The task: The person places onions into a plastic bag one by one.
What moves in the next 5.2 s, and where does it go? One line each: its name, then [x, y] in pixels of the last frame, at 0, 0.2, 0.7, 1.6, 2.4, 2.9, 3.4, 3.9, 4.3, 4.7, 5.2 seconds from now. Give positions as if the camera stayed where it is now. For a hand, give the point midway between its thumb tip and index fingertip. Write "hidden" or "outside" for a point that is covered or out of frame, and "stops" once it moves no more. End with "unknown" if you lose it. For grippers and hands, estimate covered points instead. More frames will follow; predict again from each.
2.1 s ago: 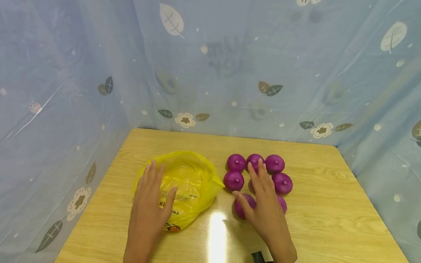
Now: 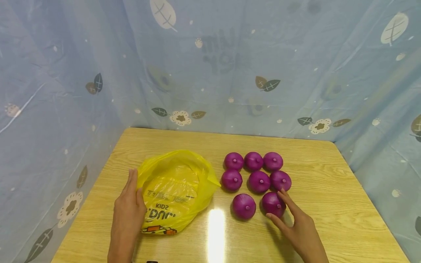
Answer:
purple onion: [273, 205] [273, 205] [274, 206] [248, 169] [196, 165] [178, 177] [170, 174] [166, 173] [164, 174] [162, 175] [161, 176]
right hand: [275, 204] [274, 205] [276, 205] [250, 171] [196, 164] [178, 177] [171, 175] [167, 174] [162, 174] stops

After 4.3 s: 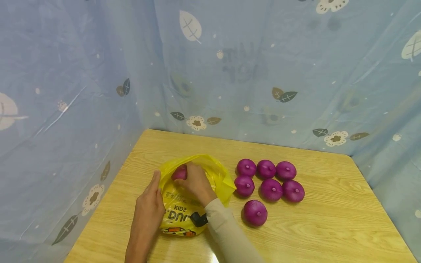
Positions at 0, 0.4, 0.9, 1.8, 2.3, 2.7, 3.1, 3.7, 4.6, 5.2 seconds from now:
right hand: [178, 174] [178, 175] [179, 176] [214, 158] [255, 161] [280, 169] [297, 178] [304, 188] [300, 191] [298, 191]

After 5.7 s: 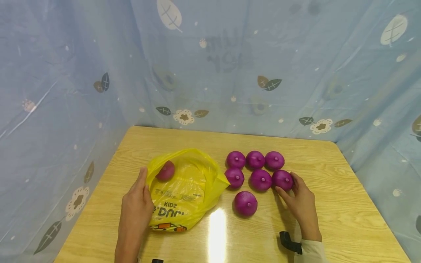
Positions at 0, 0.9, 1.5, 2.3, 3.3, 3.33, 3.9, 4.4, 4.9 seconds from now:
purple onion: [282, 181] [285, 174] [271, 167] [244, 161] [207, 161] [206, 161] [196, 165] [186, 168] [182, 169]
right hand: [287, 182] [288, 173] [272, 168] [247, 161] [210, 161] [209, 161] [198, 164] [187, 168] [182, 169]

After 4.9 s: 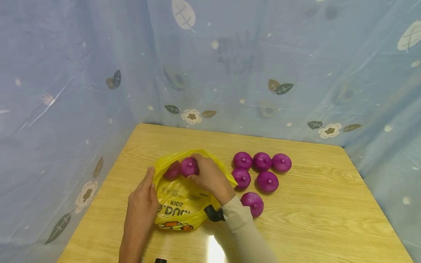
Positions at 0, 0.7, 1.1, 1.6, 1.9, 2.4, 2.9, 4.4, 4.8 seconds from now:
right hand: [190, 167] [191, 165] [189, 166] [189, 167] [189, 167] [192, 161] [229, 151] [265, 202] [258, 204]

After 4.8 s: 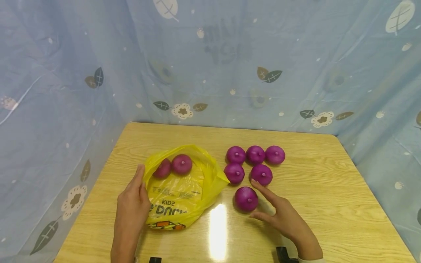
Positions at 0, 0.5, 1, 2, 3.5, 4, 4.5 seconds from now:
purple onion: [246, 199] [246, 199] [246, 200] [244, 181] [188, 162] [195, 166] [200, 166]
right hand: [253, 200] [248, 200] [246, 200] [245, 183] [186, 161] [195, 165] [200, 165]

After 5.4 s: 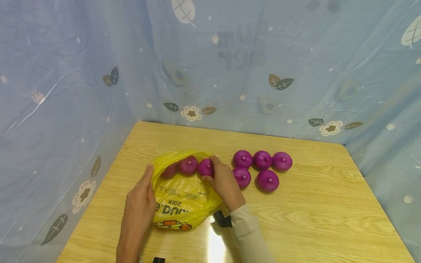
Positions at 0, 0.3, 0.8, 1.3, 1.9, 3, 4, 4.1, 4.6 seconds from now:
right hand: [207, 167] [211, 162] [232, 157] [258, 159] [281, 166] [305, 169] [301, 158] [299, 158] [289, 160]

